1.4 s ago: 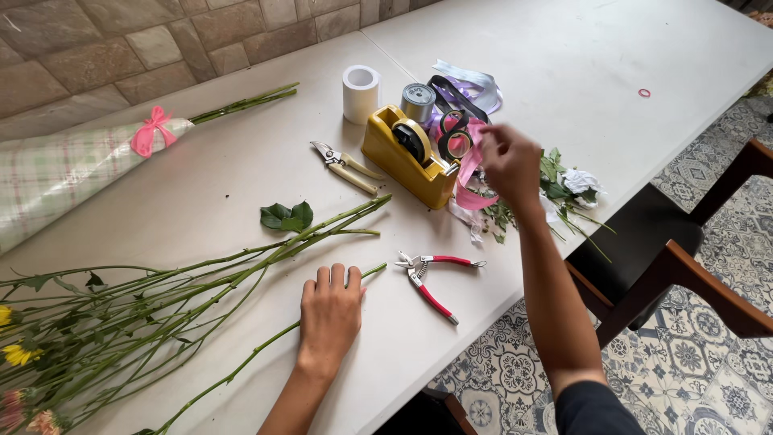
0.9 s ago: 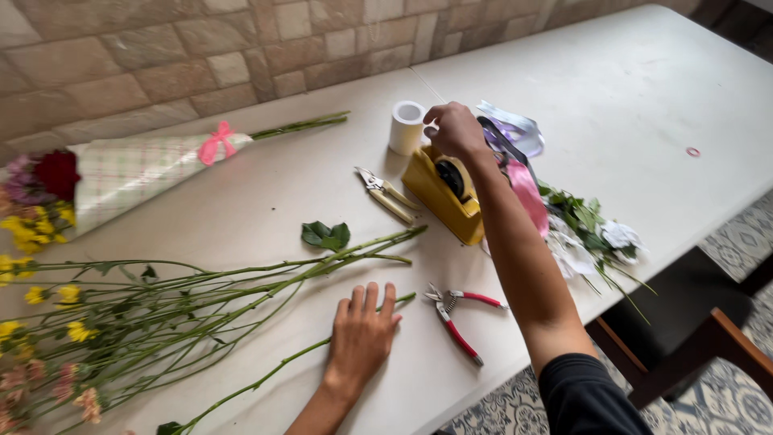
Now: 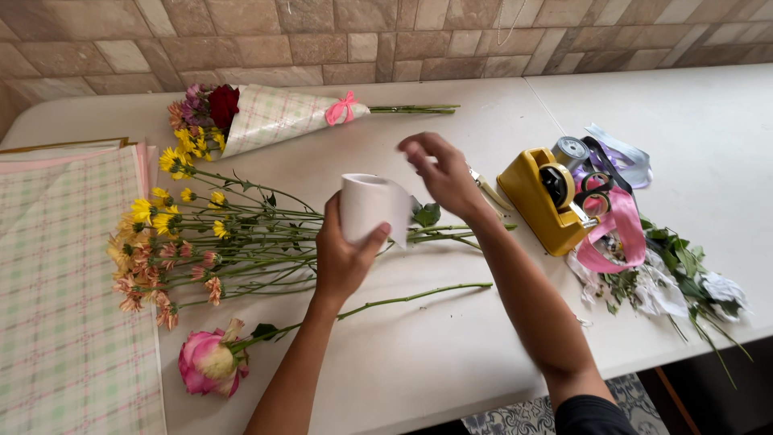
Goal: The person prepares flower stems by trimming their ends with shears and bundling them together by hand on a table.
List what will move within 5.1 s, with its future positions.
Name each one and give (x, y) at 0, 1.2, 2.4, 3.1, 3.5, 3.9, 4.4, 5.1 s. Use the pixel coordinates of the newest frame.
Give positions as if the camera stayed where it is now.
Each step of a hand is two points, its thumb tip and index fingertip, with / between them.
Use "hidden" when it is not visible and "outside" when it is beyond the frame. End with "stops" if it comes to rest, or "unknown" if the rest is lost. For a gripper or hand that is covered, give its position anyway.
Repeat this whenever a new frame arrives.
white tissue roll: (373, 211) (517, 246) (389, 275) (388, 284) (355, 253) (414, 166) (390, 176) (390, 176)
torn piece of white tissue: hidden hidden hidden (456, 296) (506, 278) (501, 240) (467, 299) (493, 286)
pink long-stemmed rose: (296, 326) (296, 326) (296, 326) (296, 326) (296, 326) (296, 326) (293, 323) (289, 311)
left hand: (388, 229)/(349, 192) (531, 248)/(547, 235) (390, 263)/(393, 219) (406, 284)/(403, 228) (383, 243)/(370, 198) (428, 190)/(419, 142) (434, 300)/(425, 297) (418, 290)/(411, 295)
right hand: (403, 145)/(398, 144) (699, 243)/(714, 240) (437, 313)/(404, 252) (441, 310)/(466, 329) (498, 269)/(503, 294) (506, 245)/(512, 246) (466, 309)/(467, 284) (510, 287)/(503, 274)

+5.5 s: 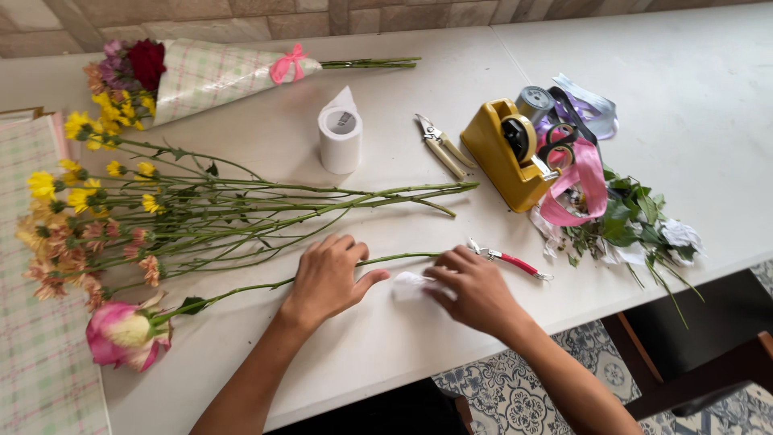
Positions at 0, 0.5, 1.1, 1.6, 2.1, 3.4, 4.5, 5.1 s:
torn piece of white tissue: (413, 286) (430, 287) (430, 287) (430, 287) (430, 287) (430, 287) (473, 227) (486, 213)
red-handled shears: (502, 261) (518, 269) (582, 233) (567, 230) (562, 251) (521, 272) (511, 280) (511, 280)
bunch of yellow and peach chrysanthemums: (205, 215) (205, 215) (227, 204) (231, 203) (231, 199) (222, 206) (211, 210) (209, 206)
left hand: (385, 274)/(363, 260) (416, 193)/(411, 188) (429, 200)/(431, 197) (433, 211)/(437, 211) (428, 230)/(438, 235) (419, 208)/(424, 208) (419, 216)/(429, 219) (414, 217)/(425, 217)
right hand: (425, 290)/(425, 279) (493, 293)/(529, 254) (552, 260)/(520, 247) (529, 252)/(504, 237) (525, 262)/(504, 271) (490, 293)/(518, 257) (483, 224)/(470, 222) (509, 202)/(506, 201)

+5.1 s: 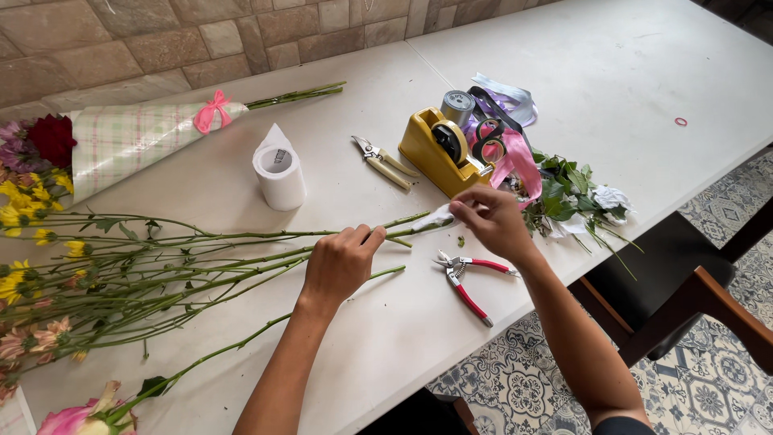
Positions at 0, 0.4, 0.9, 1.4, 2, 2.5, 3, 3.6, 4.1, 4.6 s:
torn piece of white tissue: (435, 219) (438, 218) (435, 222) (463, 203) (474, 189) (437, 223) (473, 188) (450, 264) (423, 313) (423, 313)
red-handled shears: (469, 279) (469, 279) (469, 279) (469, 279) (469, 279) (469, 279) (469, 279) (469, 279) (462, 278) (454, 255)
bunch of yellow and peach chrysanthemums: (151, 275) (144, 277) (142, 280) (144, 280) (146, 281) (144, 282) (149, 283) (155, 296) (166, 291) (173, 285)
left hand: (368, 238)/(378, 236) (365, 236)/(375, 233) (368, 236)/(375, 235) (370, 239)/(377, 236) (370, 237)/(378, 234) (375, 238)/(380, 236) (366, 245)/(368, 248) (392, 242)/(383, 229) (402, 239)/(400, 224) (409, 222)/(405, 220)
right hand: (452, 206)/(449, 205) (451, 214)/(449, 219) (464, 236)/(450, 209) (477, 206)/(471, 205) (476, 193)/(469, 192) (435, 230)/(429, 225) (478, 184)/(474, 172) (449, 275)/(435, 269) (463, 306)/(480, 260) (464, 248)/(438, 255)

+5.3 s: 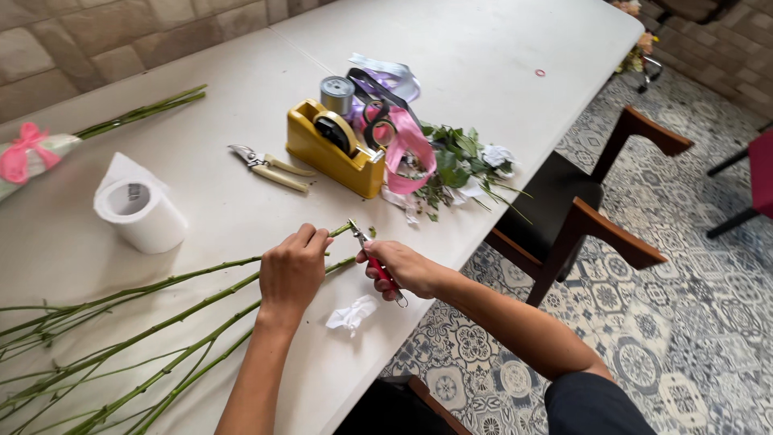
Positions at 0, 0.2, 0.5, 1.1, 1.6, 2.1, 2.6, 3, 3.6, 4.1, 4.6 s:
torn piece of white tissue: (351, 315) (351, 315) (351, 315) (351, 315) (374, 285) (342, 198) (346, 224) (351, 223) (360, 219) (367, 217) (321, 224)
red-handled shears: (374, 260) (382, 264) (378, 266) (388, 272) stops
bunch of yellow and peach chrysanthemums: (121, 338) (134, 327) (91, 352) (143, 324) (61, 367) (4, 394) outside outside outside (26, 370) (7, 377)
left hand: (330, 239)/(323, 239) (336, 239)/(329, 239) (335, 240)/(329, 240) (302, 229)/(299, 218) (310, 239)/(301, 229) (303, 238)/(297, 240) (300, 236)/(296, 238) (294, 244)/(290, 242) (291, 256)/(282, 248) (280, 231)/(283, 227) (274, 228)/(281, 227)
right hand: (365, 245)/(355, 263) (369, 250)/(363, 264) (373, 249)/(365, 267) (385, 287)/(392, 247) (343, 280)/(334, 282) (336, 208)/(325, 205) (345, 213)/(327, 211) (338, 219)/(331, 222) (315, 210)/(313, 209) (372, 215)/(361, 212) (320, 222)/(312, 214)

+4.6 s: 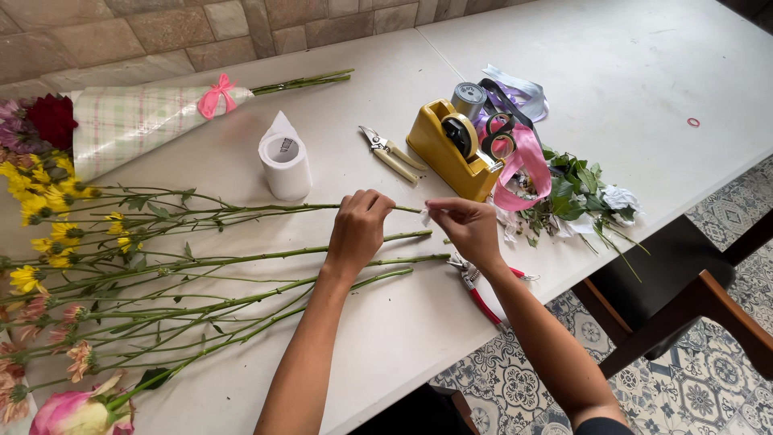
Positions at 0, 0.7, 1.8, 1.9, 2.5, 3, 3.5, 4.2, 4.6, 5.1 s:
torn piece of white tissue: (429, 216) (431, 222) (431, 222) (431, 222) (431, 222) (431, 222) (426, 182) (450, 183) (419, 210) (462, 226)
red-handled shears: (479, 285) (479, 283) (449, 233) (448, 232) (464, 247) (478, 250) (492, 263) stops
left hand: (387, 207)/(393, 209) (365, 210)/(383, 204) (386, 207)/(397, 209) (384, 209)/(397, 211) (382, 215)/(392, 218) (376, 214)/(386, 215) (379, 214)/(386, 216) (386, 206)/(388, 208) (372, 219)/(369, 213) (389, 282)/(374, 232)
right hand: (430, 214)/(426, 205) (466, 324)/(494, 258) (445, 240)/(436, 240) (448, 237)/(441, 245) (459, 243)/(454, 257) (462, 249)/(483, 223) (435, 187)/(431, 177) (453, 173)/(446, 168) (422, 199)/(414, 201) (461, 223)/(458, 221)

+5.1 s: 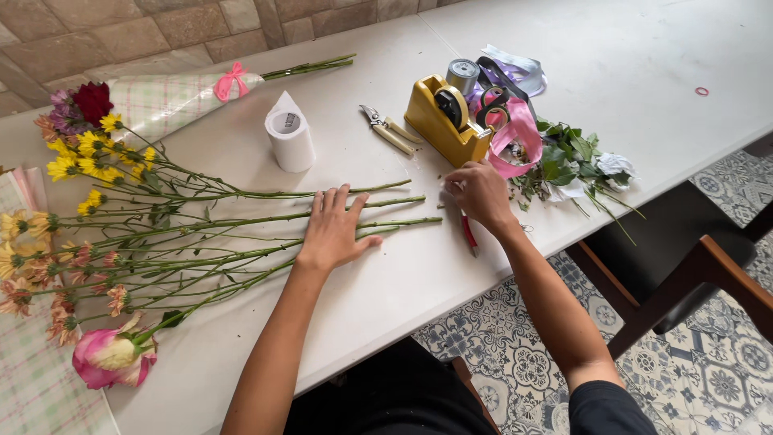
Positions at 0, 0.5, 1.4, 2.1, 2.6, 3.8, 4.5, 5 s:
torn piece of white tissue: (449, 190) (443, 187) (433, 183) stops
red-handled shears: (473, 228) (473, 228) (459, 209) (364, 129) (358, 132) stops
pink long-stemmed rose: (220, 300) (212, 288) (211, 293) (211, 293) (216, 310) (205, 308) (205, 308) (181, 255)
bunch of yellow and peach chrysanthemums: (187, 226) (187, 217) (198, 232) (176, 240) (175, 242) (151, 237) (158, 228) (102, 218)
left hand: (380, 242)/(366, 196) (366, 219)/(355, 196) (367, 211)/(350, 191) (324, 237)/(308, 216) (274, 275)/(267, 283) (268, 221)/(254, 201) (294, 223)/(278, 195) (317, 228)/(326, 201)
right hand: (449, 188)/(446, 187) (441, 182)/(440, 185) (443, 233)/(474, 195) (362, 147)/(370, 117) (290, 212)/(293, 197) (296, 196)/(289, 192) (322, 255)/(309, 223) (343, 234)/(334, 239)

